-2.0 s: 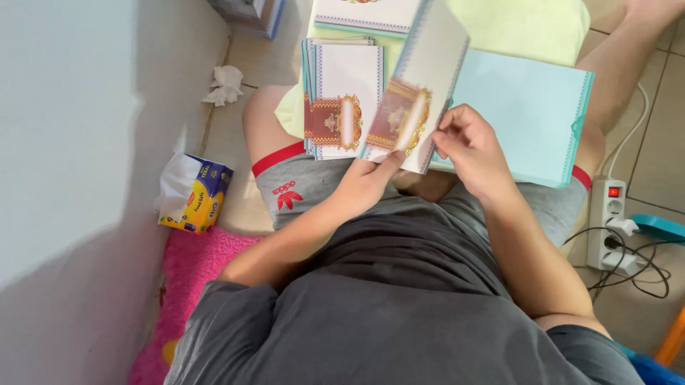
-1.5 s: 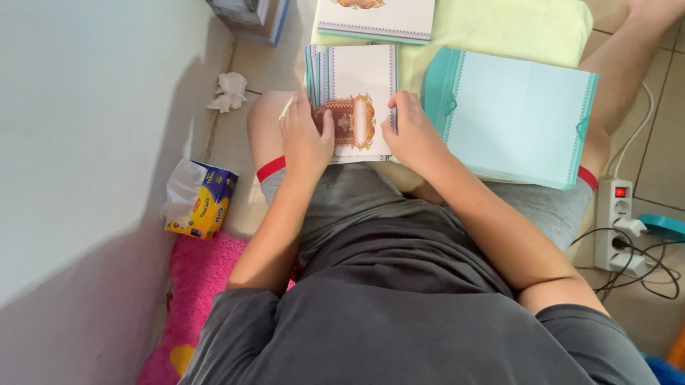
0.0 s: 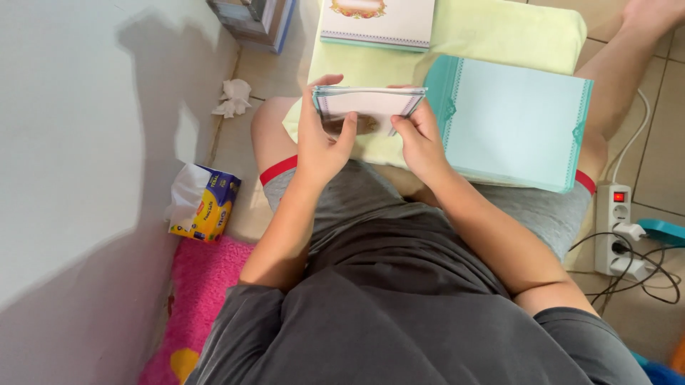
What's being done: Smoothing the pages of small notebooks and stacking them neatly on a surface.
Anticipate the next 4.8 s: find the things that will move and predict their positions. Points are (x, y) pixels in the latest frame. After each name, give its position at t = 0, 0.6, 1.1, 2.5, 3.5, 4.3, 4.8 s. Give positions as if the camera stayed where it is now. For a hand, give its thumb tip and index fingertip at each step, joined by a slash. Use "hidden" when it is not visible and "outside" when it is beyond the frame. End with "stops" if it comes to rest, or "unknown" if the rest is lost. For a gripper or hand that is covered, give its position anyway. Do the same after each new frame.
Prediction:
folded white card with maroon ornament: (366, 112) (367, 109) (345, 99) (342, 117) stops
stack of folded white cards: (367, 107) (368, 106) (344, 100) (342, 117) stops
teal and white foldable card: (510, 123) (510, 123) (510, 123) (536, 127) (495, 125) (487, 128) (486, 125)
left hand: (354, 117)/(339, 82) (354, 116)/(352, 99) (328, 106)/(313, 95) (521, 125)/(525, 123) (483, 114)/(496, 81) (502, 112)/(511, 82) (502, 109)/(505, 76)
right hand: (396, 121)/(391, 95) (387, 124)/(384, 103) (368, 109)/(377, 85) (529, 176)/(546, 139) (510, 159)/(510, 131) (514, 126)/(516, 95) (516, 127)/(517, 96)

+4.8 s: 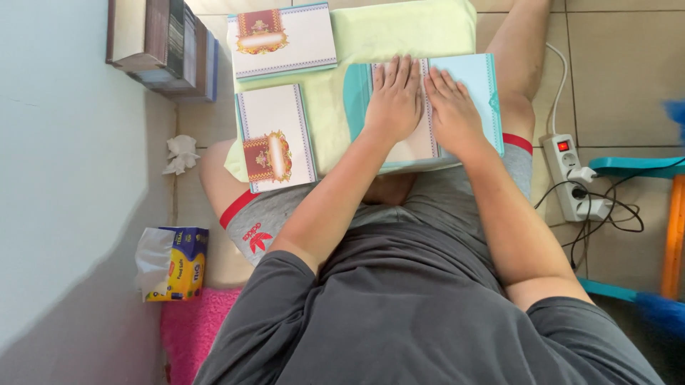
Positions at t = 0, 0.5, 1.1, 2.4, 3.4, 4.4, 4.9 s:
left hand: (419, 91)/(412, 62) (418, 94)/(412, 64) (415, 92)/(408, 62) (408, 93)/(409, 63) (399, 102)/(380, 53) (409, 110)/(405, 79) (410, 106)/(398, 73)
right hand: (435, 104)/(427, 77) (435, 147)/(432, 114) (433, 136)/(431, 105) (457, 138)/(451, 120) (449, 127)/(446, 106) (441, 146)/(424, 120) (430, 102)/(411, 73)

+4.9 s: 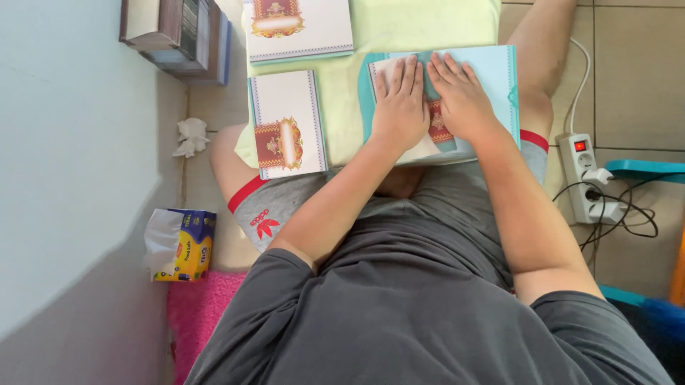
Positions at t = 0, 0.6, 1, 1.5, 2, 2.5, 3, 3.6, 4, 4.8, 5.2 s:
teal and white foldable card: (412, 108) (414, 109) (412, 107) (427, 106) (419, 106) (417, 109) (416, 111) (415, 110) (416, 111) (424, 104) (372, 95)
left hand: (426, 100)/(416, 65) (426, 102)/(418, 66) (413, 97)/(415, 75) (432, 104)/(455, 96) (433, 106)/(449, 79) (434, 102)/(430, 68) (430, 101)/(417, 65) (430, 101)/(414, 65) (432, 113)/(415, 77) (443, 152)/(422, 111) (359, 139)/(376, 134)
right hand: (447, 97)/(430, 66) (447, 93)/(432, 63) (442, 142)/(444, 119) (476, 129)/(470, 102) (457, 129)/(451, 114) (450, 133)/(445, 107) (450, 144)/(446, 113) (446, 127)/(442, 96) (443, 97)/(436, 66) (452, 85)/(441, 60) (393, 119)/(394, 89)

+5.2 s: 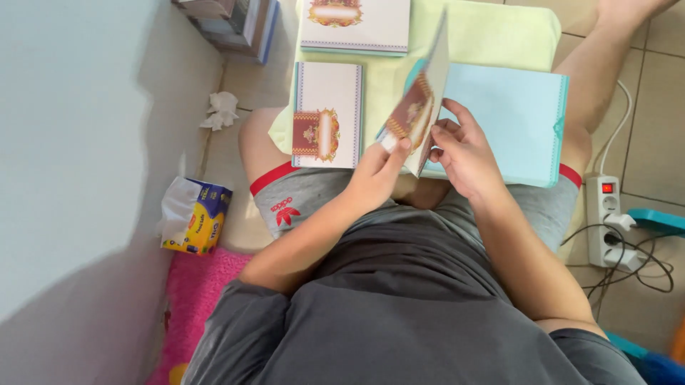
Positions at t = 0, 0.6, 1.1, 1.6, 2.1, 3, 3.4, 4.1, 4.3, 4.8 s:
teal and white foldable card: (418, 102) (328, 112) (332, 109) (327, 117) stops
teal and white foldable card: (495, 123) (495, 123) (495, 123) (495, 123) (492, 119) (462, 121) stops
left hand: (401, 142)/(419, 140) (339, 160)/(301, 122) (345, 173)/(310, 110) (501, 141)/(515, 120) (484, 126)/(497, 110) (468, 91)/(463, 48) (486, 115)/(493, 84) (481, 108)/(479, 76) stops
right hand: (435, 129)/(441, 99) (344, 165)/(363, 106) (350, 170)/(367, 114) (546, 154)/(571, 142) (537, 152)/(564, 138) (489, 154)/(485, 137) (485, 152)/(484, 129) (489, 108)/(493, 78) (485, 133)/(489, 103) (491, 112)/(491, 79)

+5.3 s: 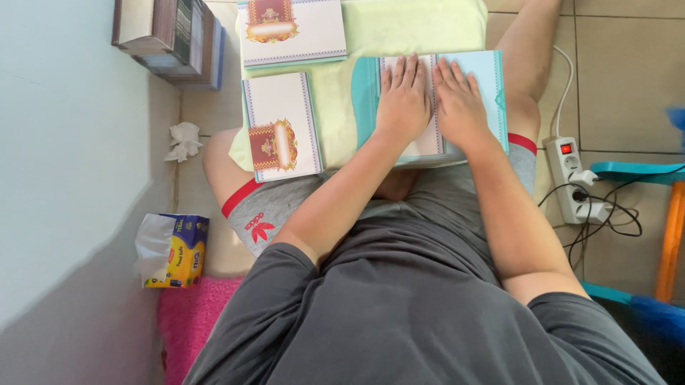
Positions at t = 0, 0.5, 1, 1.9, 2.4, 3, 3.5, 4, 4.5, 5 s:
left hand: (424, 91)/(418, 63) (424, 93)/(415, 61) (424, 92)/(415, 62) (421, 99)/(422, 68) (441, 121)/(461, 111) (396, 90)/(363, 50) (410, 94)/(408, 48) (422, 97)/(412, 62) (420, 100)/(411, 64) (412, 99)/(405, 64)
right hand: (441, 99)/(436, 67) (438, 145)/(443, 113) (430, 100)/(441, 70) (465, 132)/(449, 124) (451, 146)/(450, 149) (456, 127)/(455, 113) (431, 146)/(428, 135) (439, 161)/(432, 127) (440, 119)/(421, 96) (434, 108)/(420, 78)

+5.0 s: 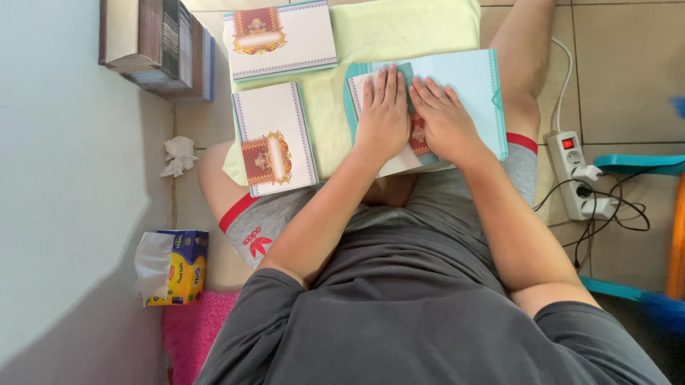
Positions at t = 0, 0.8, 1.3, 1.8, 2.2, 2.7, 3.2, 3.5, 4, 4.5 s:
left hand: (407, 110)/(398, 75) (405, 116)/(397, 87) (394, 111)/(399, 92) (407, 104)/(419, 100) (417, 105)/(429, 105) (412, 106)/(417, 73) (410, 108)/(406, 76) (410, 108)/(404, 77) (407, 106)/(398, 72) (407, 107)/(395, 72)
right hand: (429, 118)/(413, 89) (427, 111)/(407, 84) (440, 163)/(422, 134) (444, 141)/(453, 90) (450, 139)/(441, 101) (426, 143)/(424, 120) (431, 135)/(424, 108) (424, 110)/(417, 84) (421, 106)/(413, 79) (427, 140)/(422, 111)

